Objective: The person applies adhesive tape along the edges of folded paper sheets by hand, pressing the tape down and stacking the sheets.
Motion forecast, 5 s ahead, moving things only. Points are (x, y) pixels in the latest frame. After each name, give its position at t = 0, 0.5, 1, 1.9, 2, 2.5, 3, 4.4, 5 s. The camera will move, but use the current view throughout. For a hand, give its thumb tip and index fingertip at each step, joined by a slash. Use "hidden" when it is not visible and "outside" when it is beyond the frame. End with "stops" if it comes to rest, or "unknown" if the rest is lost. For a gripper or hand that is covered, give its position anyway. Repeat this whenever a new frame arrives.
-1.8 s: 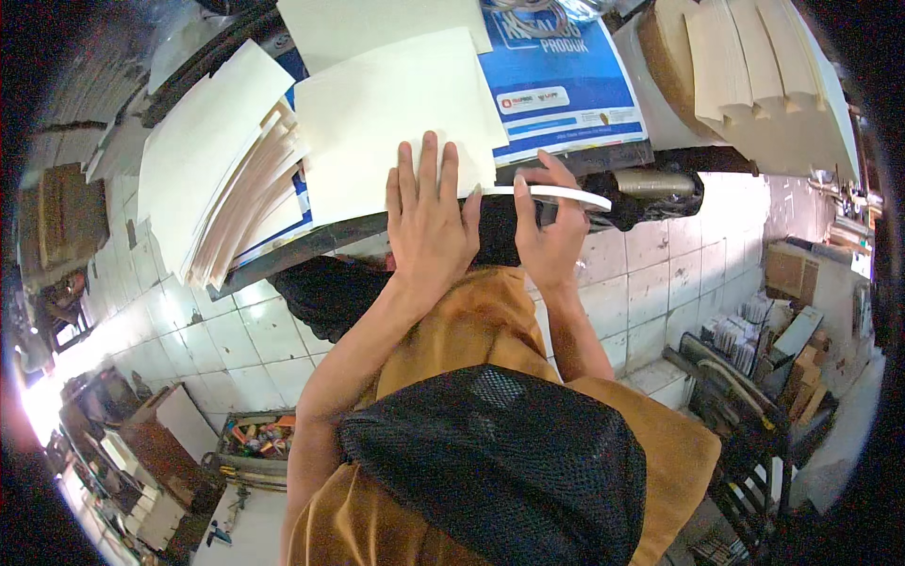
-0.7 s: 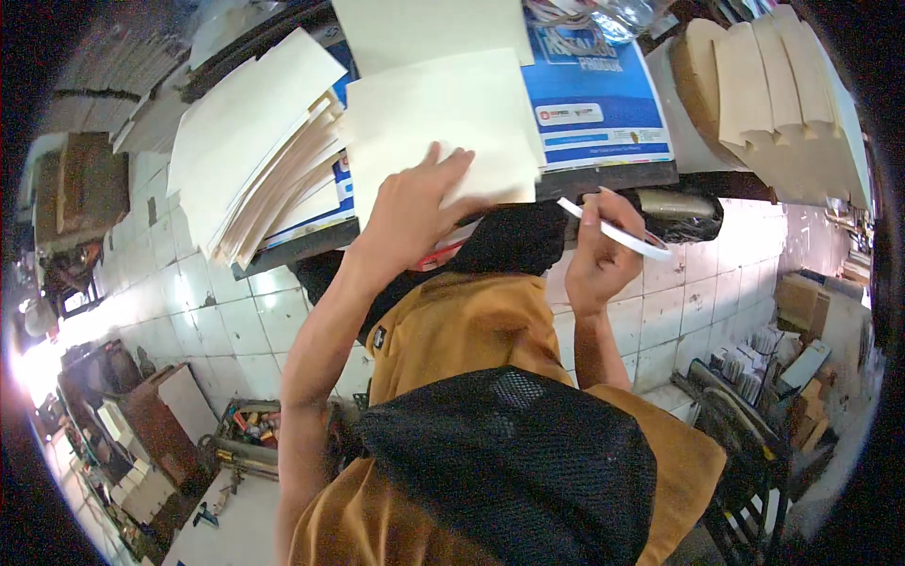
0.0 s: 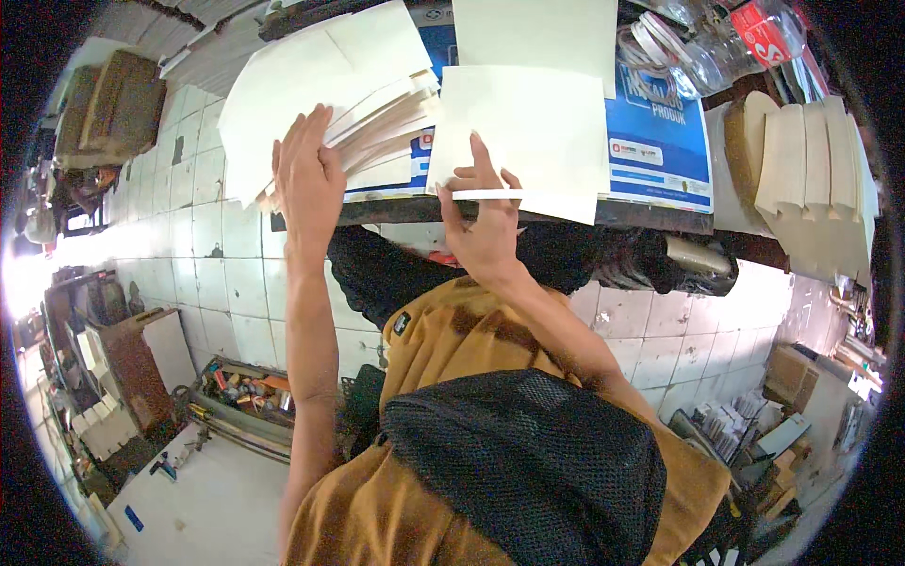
white tape roll: (488, 194) (492, 196) (670, 232) (656, 250) (655, 249) (656, 247) (705, 305) (510, 197) (656, 239)
folded cream paper sheet: (518, 139) (518, 139) (518, 139) (518, 139) (518, 139) (518, 139) (522, 136) (307, 72) (307, 72)
left hand: (318, 148)/(328, 112) (423, 234)/(409, 185) (437, 237)/(431, 185) (437, 234)/(441, 188) (441, 233)/(438, 185) (579, 221)/(565, 165) (564, 221)/(561, 158) (429, 223)/(434, 177) (432, 224)/(424, 182)
right hand: (445, 194)/(476, 135) (440, 195)/(462, 141) (643, 205)/(664, 180) (624, 221)/(636, 204) (623, 220)/(639, 201) (619, 220)/(642, 200) (695, 271)/(710, 266) (459, 192)/(484, 143) (618, 219)/(636, 201)

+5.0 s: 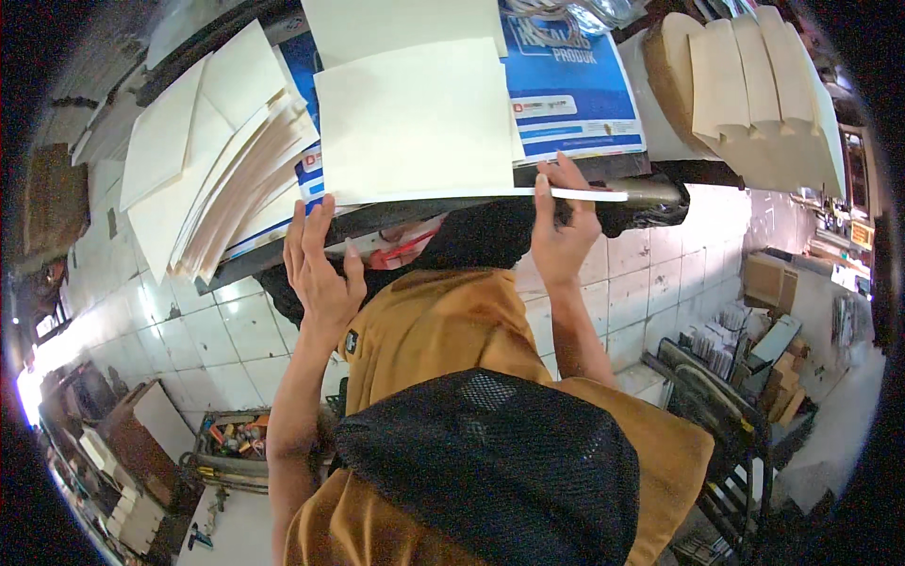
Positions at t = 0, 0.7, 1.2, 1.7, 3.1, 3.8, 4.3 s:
white tape roll: (587, 195) (581, 193) (578, 196) (573, 193) (427, 181) (434, 198) (428, 188)
folded cream paper sheet: (416, 120) (416, 120) (416, 120) (416, 120) (147, 175) (173, 169) (173, 169)
left hand: (345, 242)/(322, 204) (343, 242)/(321, 205) (351, 236)/(319, 193) (502, 194)/(465, 137) (185, 196)/(181, 160) (352, 213)/(374, 228) (348, 224)/(340, 216)
right hand: (540, 184)/(556, 159) (535, 181)/(550, 157) (532, 181)/(543, 156) (526, 182)/(538, 157) (363, 196)/(379, 138) (406, 200)/(407, 143) (376, 215)/(377, 160)

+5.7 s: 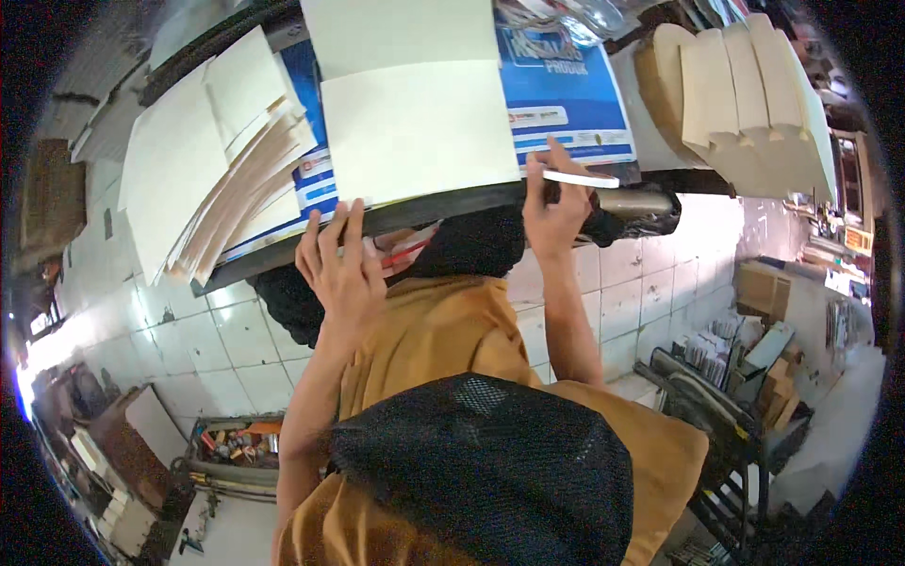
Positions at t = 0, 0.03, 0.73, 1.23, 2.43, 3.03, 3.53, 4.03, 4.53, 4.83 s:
white tape roll: (580, 180) (579, 181) (543, 203) (560, 210) (620, 241) (626, 240) (436, 185) (432, 190) (597, 173) (577, 172)
folded cream paper sheet: (419, 130) (419, 130) (401, 139) (165, 137) stops
folded cream paper sheet: hidden hidden hidden hidden (409, 1) (412, 114) (416, 123) stops
left hand: (365, 247)/(358, 202) (362, 248)/(357, 203) (472, 203)/(452, 145) (484, 203)/(465, 150) outside (497, 95)/(451, 36) (346, 251)/(312, 219) (384, 258)/(342, 228) (384, 256)/(359, 221) (382, 256)/(354, 223)
right hand: (534, 163)/(550, 139) (530, 164)/(545, 140) (488, 194)/(498, 169) (515, 201)/(529, 176) (598, 218)/(616, 207) (607, 220)/(629, 210) (380, 208)/(398, 144) (381, 210)/(385, 159) (545, 162)/(574, 138) (532, 161)/(543, 147)

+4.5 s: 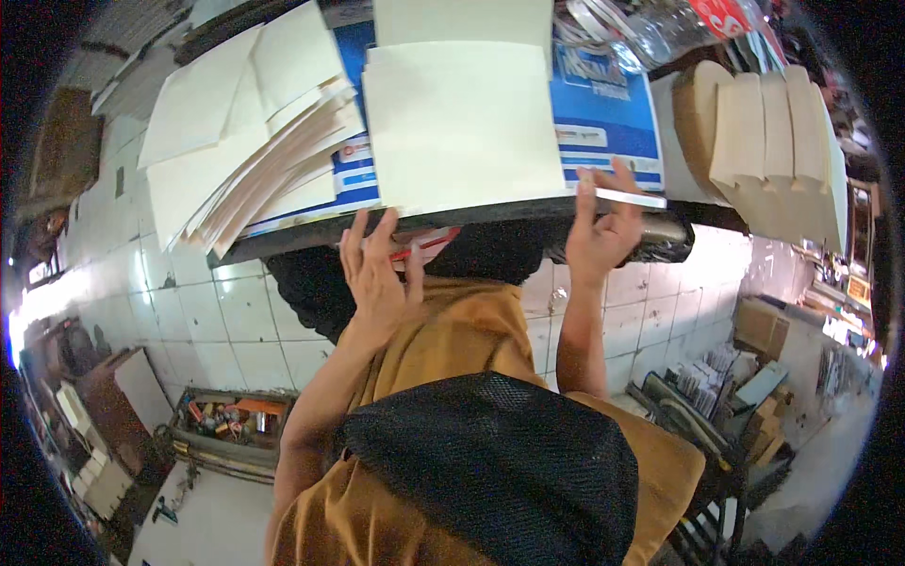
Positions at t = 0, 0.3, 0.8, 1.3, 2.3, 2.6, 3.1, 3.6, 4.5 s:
white tape roll: (628, 198) (607, 194) (600, 198) (592, 229) (649, 274) (621, 241) (469, 189) (462, 201) (632, 212)
folded cream paper sheet: (464, 127) (464, 127) (464, 127) (464, 127) (350, 9) (176, 95) (214, 126) stops
left hand: (410, 251)/(392, 214) (408, 251)/(386, 215) (412, 247)/(393, 206) (511, 204)/(508, 150) outside (231, 122)/(226, 91) (380, 231)/(339, 182) (385, 250)/(341, 203) (403, 251)/(380, 199)
right hand: (580, 181)/(611, 161) (565, 177)/(578, 165) (554, 182)/(566, 171) (549, 208)/(566, 190) (639, 253)/(648, 249) (599, 218)/(599, 210) (411, 182)/(444, 123) (410, 199)/(423, 144) (592, 182)/(616, 159)

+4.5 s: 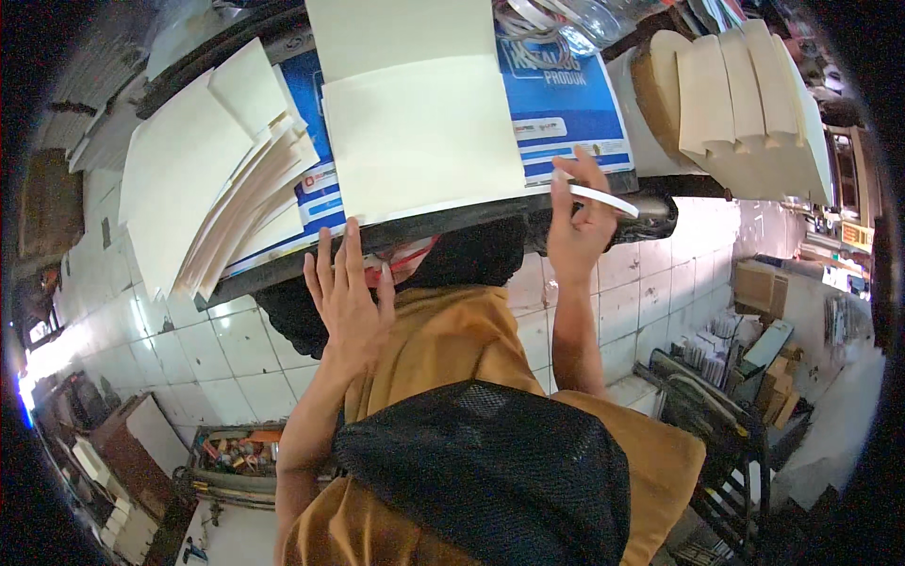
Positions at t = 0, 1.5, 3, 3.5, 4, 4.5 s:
white tape roll: (601, 198) (562, 213) (406, 197) (412, 202) (572, 191) (565, 198)
left hand: (379, 270)/(348, 224) (487, 200)/(462, 146) (271, 226)/(236, 182) (354, 254)/(326, 206) (352, 256)/(347, 208) (350, 256)/(341, 209)
right hand: (555, 175)/(577, 147) (513, 198)/(520, 174) (357, 205)/(350, 156) (356, 213)/(359, 170) (527, 180)/(539, 163) (520, 187)/(524, 176)

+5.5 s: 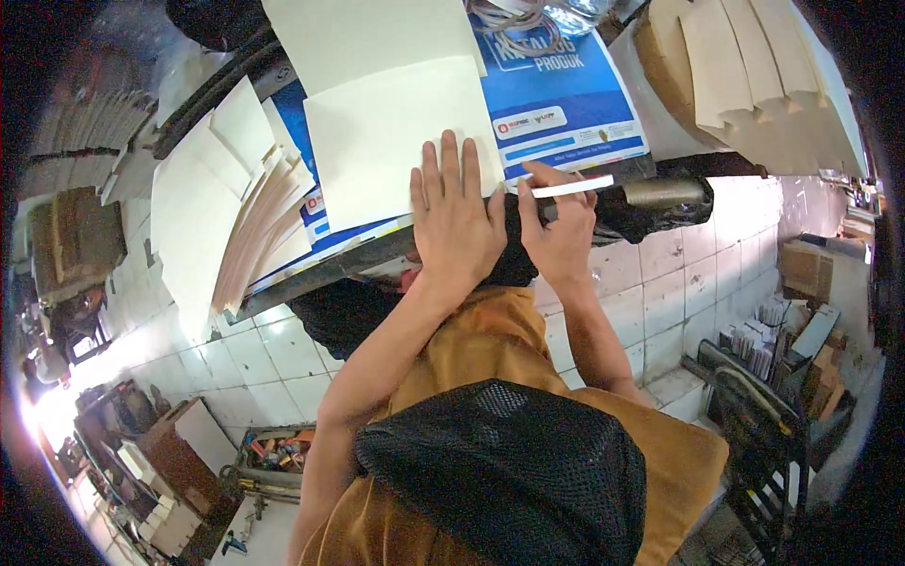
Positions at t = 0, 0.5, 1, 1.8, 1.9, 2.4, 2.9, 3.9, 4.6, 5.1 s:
white tape roll: (571, 187) (632, 238) (510, 203) (408, 198) (408, 199) (583, 182) (572, 197) (571, 191) (625, 228) (414, 194)
folded cream paper sheet: (403, 141) (407, 143) (63, 248) (189, 231) stops
folded cream paper sheet: hidden hidden (408, 140) (408, 140) (408, 140) (408, 140) (408, 140) (408, 140) (404, 139) (81, 252)
left hand: (499, 192)/(465, 143) (508, 191)/(484, 152) (87, 299)/(68, 293) (359, 258)/(329, 220) (363, 259)/(336, 220) (364, 259)/(345, 217) (360, 259)/(341, 216) (500, 185)/(465, 134) (443, 106)/(443, 103) (135, 270)/(112, 256)
right hand: (521, 188)/(526, 166) (611, 213)/(615, 203) (448, 204)/(483, 139) (366, 214)/(363, 155) (366, 214)/(361, 158) (534, 170)/(553, 137) (525, 182)/(529, 154) (521, 184)/(524, 159) (587, 205)/(610, 177) (368, 206)/(360, 153)

